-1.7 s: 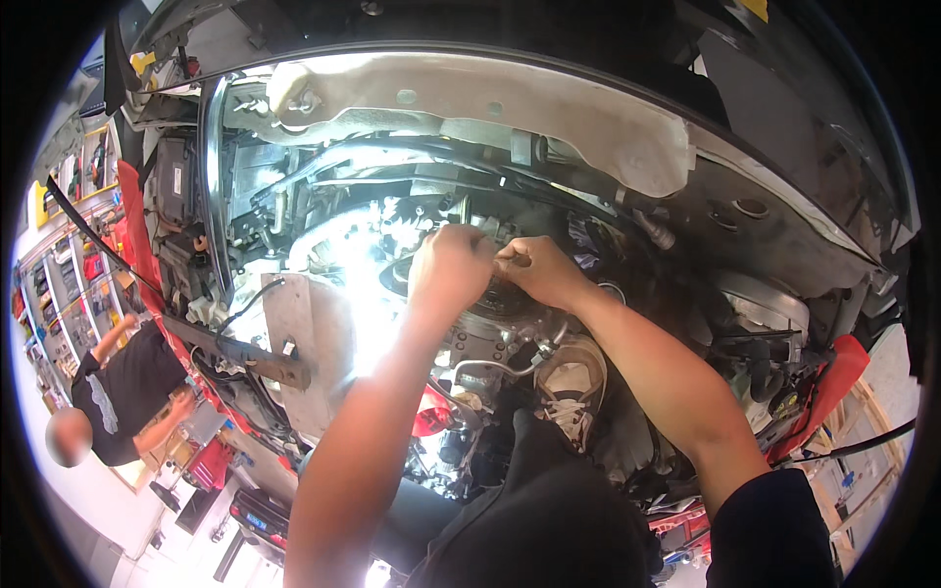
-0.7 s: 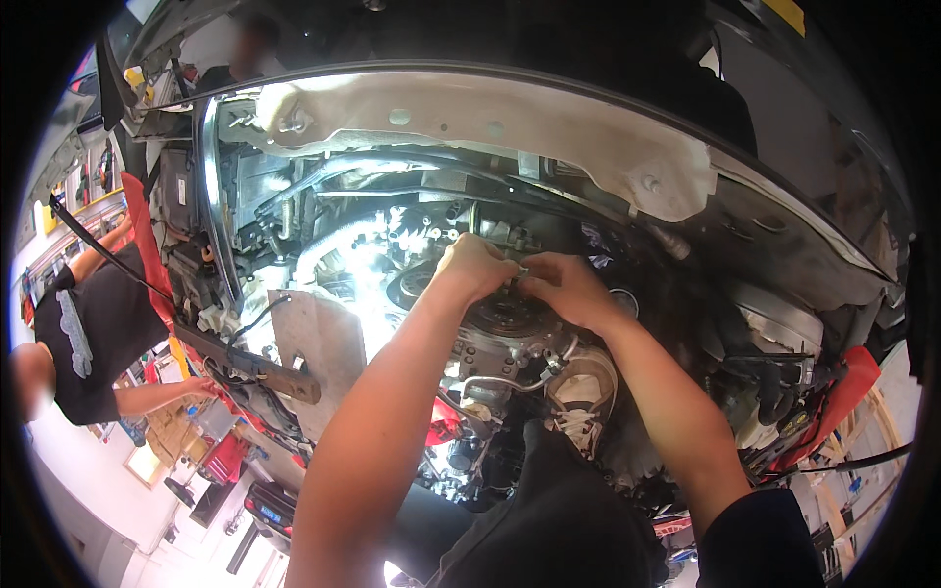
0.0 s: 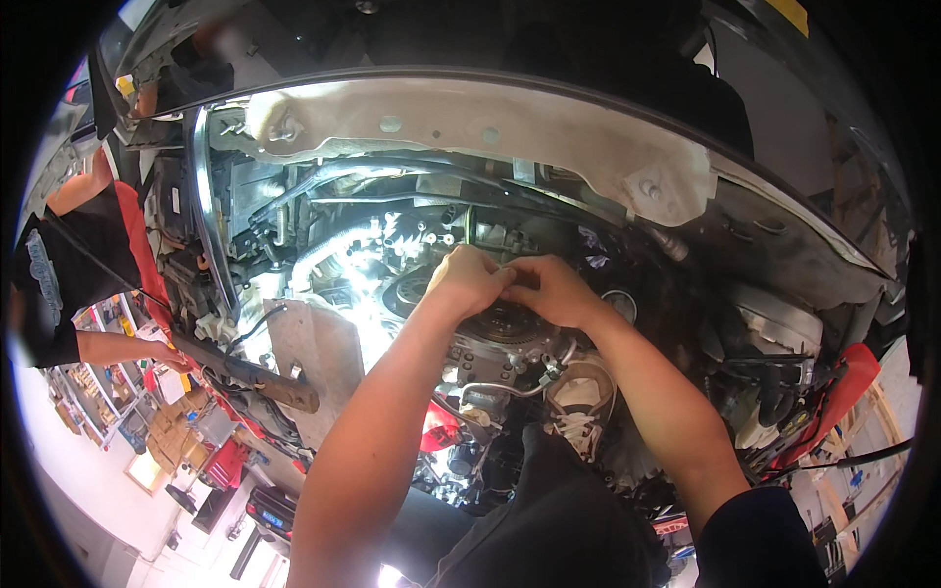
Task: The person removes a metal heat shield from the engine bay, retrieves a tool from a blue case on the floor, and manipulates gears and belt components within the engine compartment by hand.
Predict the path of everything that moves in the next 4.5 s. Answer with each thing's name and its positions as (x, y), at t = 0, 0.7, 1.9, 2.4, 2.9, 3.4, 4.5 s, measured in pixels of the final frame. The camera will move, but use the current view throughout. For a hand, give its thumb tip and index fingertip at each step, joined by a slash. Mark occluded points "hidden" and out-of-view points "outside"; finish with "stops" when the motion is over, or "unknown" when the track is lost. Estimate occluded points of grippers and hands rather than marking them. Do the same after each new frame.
small silver metal nut: hidden hidden hidden (443, 332) (417, 314) (363, 304) (355, 287)
left hand: (510, 275)/(495, 284) (488, 260)/(483, 261) (446, 354)/(450, 343) (437, 343)/(439, 330) (422, 320)/(427, 310) (370, 307)/(355, 298) (338, 292)/(345, 287)
right hand: (507, 296)/(502, 286) (485, 280)/(498, 274) (492, 277)/(503, 285) (491, 285)/(492, 282) (479, 284)/(488, 293) (486, 270)/(491, 273) (492, 291)/(491, 284)

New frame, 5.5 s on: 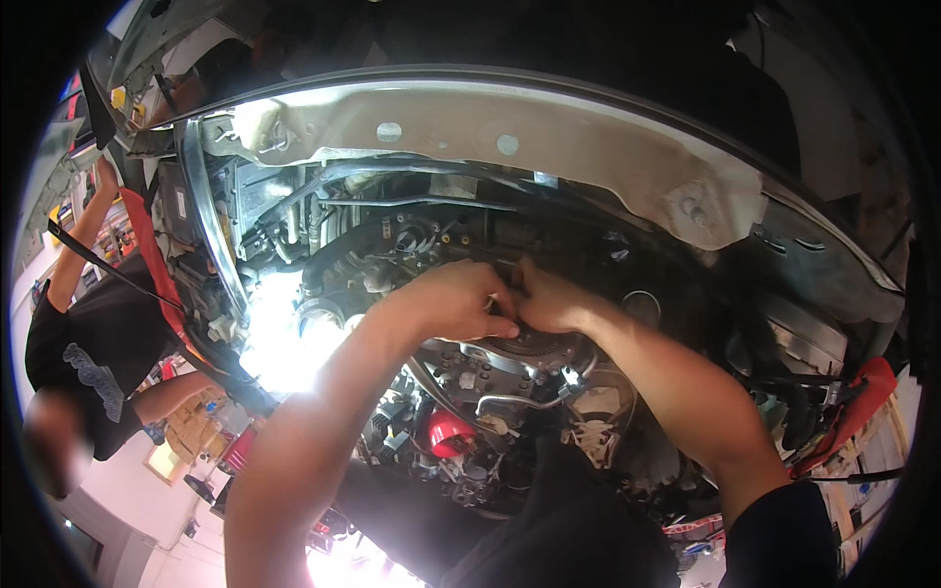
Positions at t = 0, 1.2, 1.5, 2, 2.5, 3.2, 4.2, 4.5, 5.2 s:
small silver metal nut: (493, 301) (447, 254) (429, 258) (402, 263) (404, 261) (404, 258) (396, 257) (390, 258) (385, 257)
left hand: (510, 330)/(509, 311) (444, 252)/(454, 247) (444, 257)/(448, 248) (406, 272)/(400, 265) (405, 269)/(398, 263) (404, 265)/(395, 262) (399, 262)/(392, 258) (393, 262)/(389, 255) (387, 260)/(388, 252)
right hand: (506, 297)/(519, 283) (503, 299)/(511, 283) (495, 254)/(491, 253) (458, 275)/(442, 273) (444, 282)/(421, 279) (445, 280)/(426, 276) (413, 282)/(411, 303) (406, 276)/(415, 305) (402, 267)/(421, 286)

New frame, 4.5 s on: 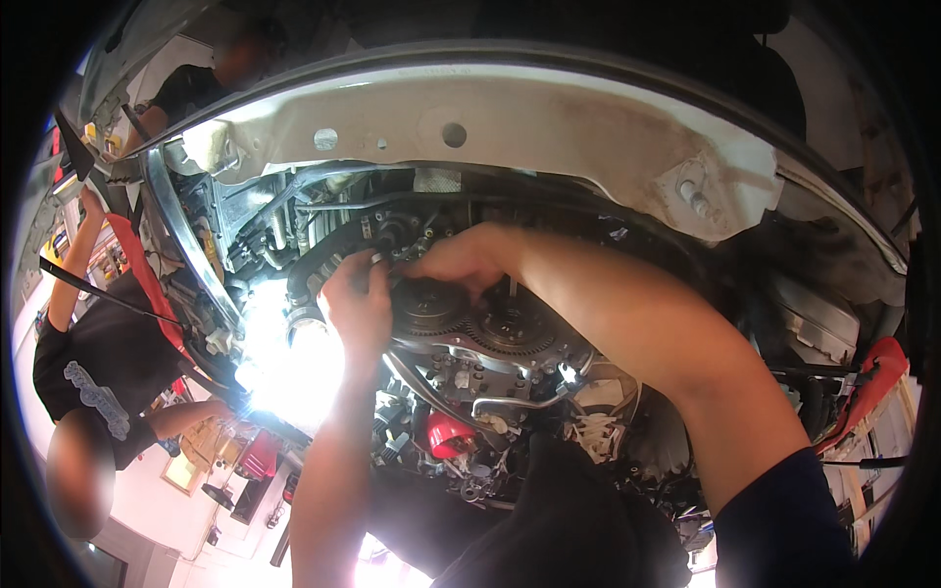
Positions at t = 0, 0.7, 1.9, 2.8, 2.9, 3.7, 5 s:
small silver metal nut: (376, 257) (371, 257) (364, 259) (361, 260) (358, 261) (336, 312) hidden
left hand: (379, 262)/(375, 254) (372, 260)/(373, 252) (368, 260)/(370, 253) (363, 258)/(367, 247) (362, 258)/(367, 246) (333, 304)/(337, 295) (447, 269)/(421, 274)
right hand: (394, 275)/(407, 303) (389, 266)/(413, 282) (416, 281)/(425, 278) (434, 288)/(425, 294) (437, 284)/(425, 292) (477, 276)/(433, 282) (436, 251)/(446, 265)

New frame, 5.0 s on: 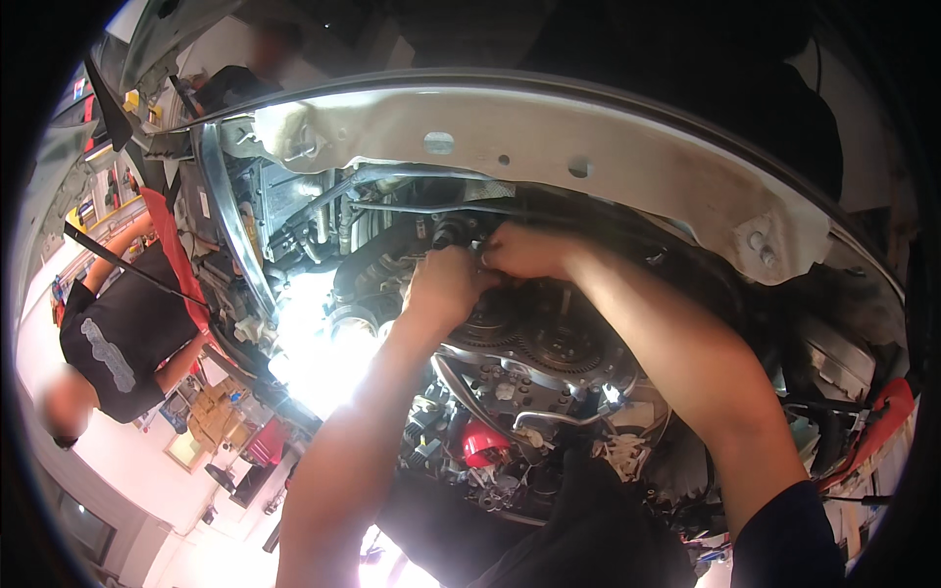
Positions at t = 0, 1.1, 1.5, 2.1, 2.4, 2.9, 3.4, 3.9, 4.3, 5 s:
left hand: (495, 281)/(468, 284) (490, 281)/(471, 267) (488, 281)/(473, 265) (481, 285)/(473, 260) (482, 283)/(472, 262) (484, 283)/(475, 262) (472, 276)/(487, 260) (474, 280)/(488, 262) (487, 279)/(494, 270) (498, 285)/(495, 283)
right hand: (486, 263)/(493, 277) (474, 264)/(494, 273) (478, 262)/(491, 270) (476, 266)/(485, 266) (477, 268)/(483, 271) (479, 269)/(491, 271) (490, 272)/(495, 268) (495, 268)/(500, 262) (504, 272)/(507, 261) (518, 261)/(523, 255)

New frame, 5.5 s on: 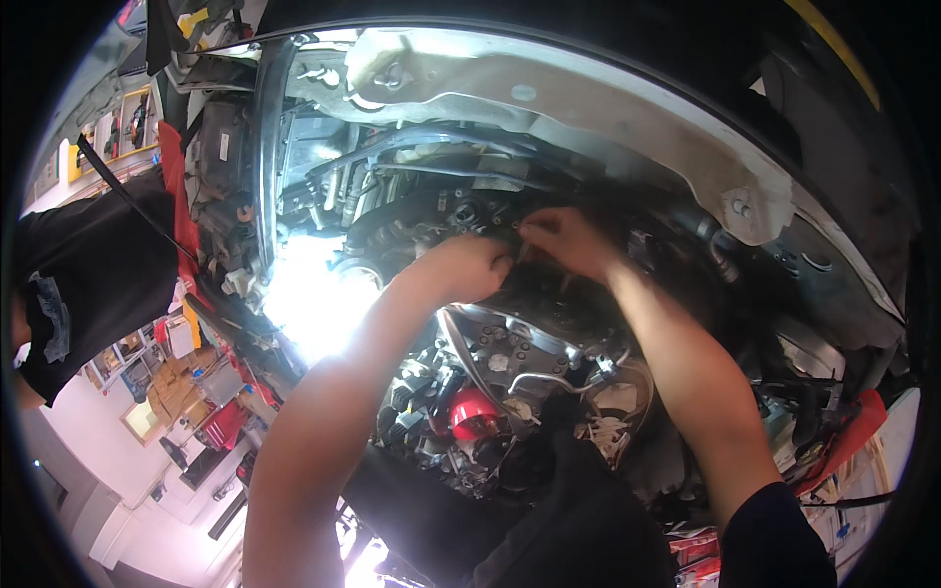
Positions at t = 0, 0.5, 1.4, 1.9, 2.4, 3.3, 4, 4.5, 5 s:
left hand: (506, 262)/(500, 262) (509, 268)/(506, 256) (508, 248)/(508, 230) (489, 248)/(486, 238) (496, 246)/(489, 241) (492, 228)/(487, 224) (477, 240)/(475, 236) (478, 233)/(477, 230) (485, 250)/(478, 243)
right hand: (520, 232)/(518, 237) (515, 250)/(517, 250) (554, 223)/(540, 241) (562, 280)/(552, 273) (557, 285)/(550, 282) (518, 262)/(496, 251) (530, 268)/(487, 257) (528, 269)/(484, 249) (501, 245)/(493, 232)

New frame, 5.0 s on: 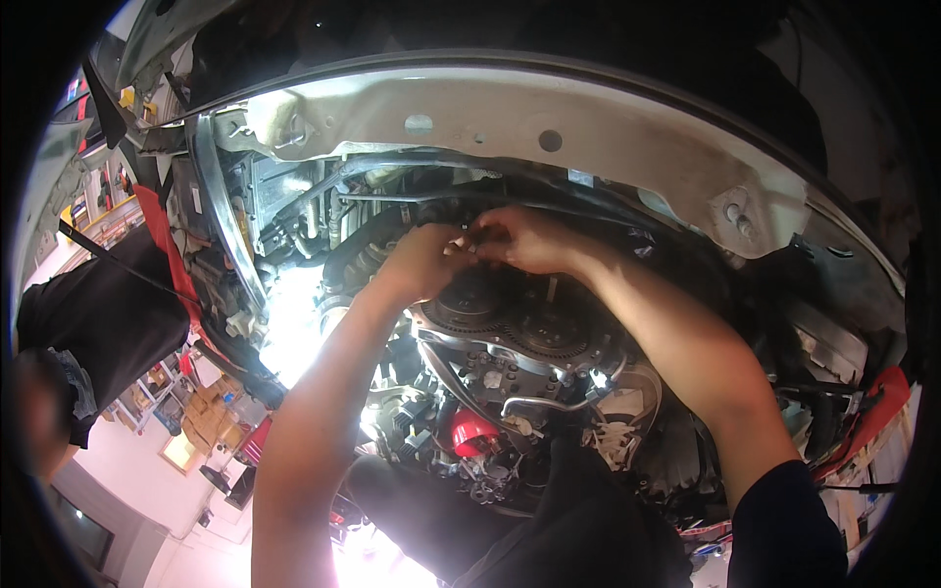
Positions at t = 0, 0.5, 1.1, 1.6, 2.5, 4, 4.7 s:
left hand: (470, 261)/(463, 253) (478, 268)/(472, 254) (485, 269)/(484, 261) (480, 269)/(477, 263) (482, 273)/(476, 263) (404, 279)/(415, 255) (372, 365)/(368, 338)
right hand: (486, 253)/(476, 239) (477, 252)/(475, 250) (484, 258)/(486, 249) (481, 258)/(484, 250) stops

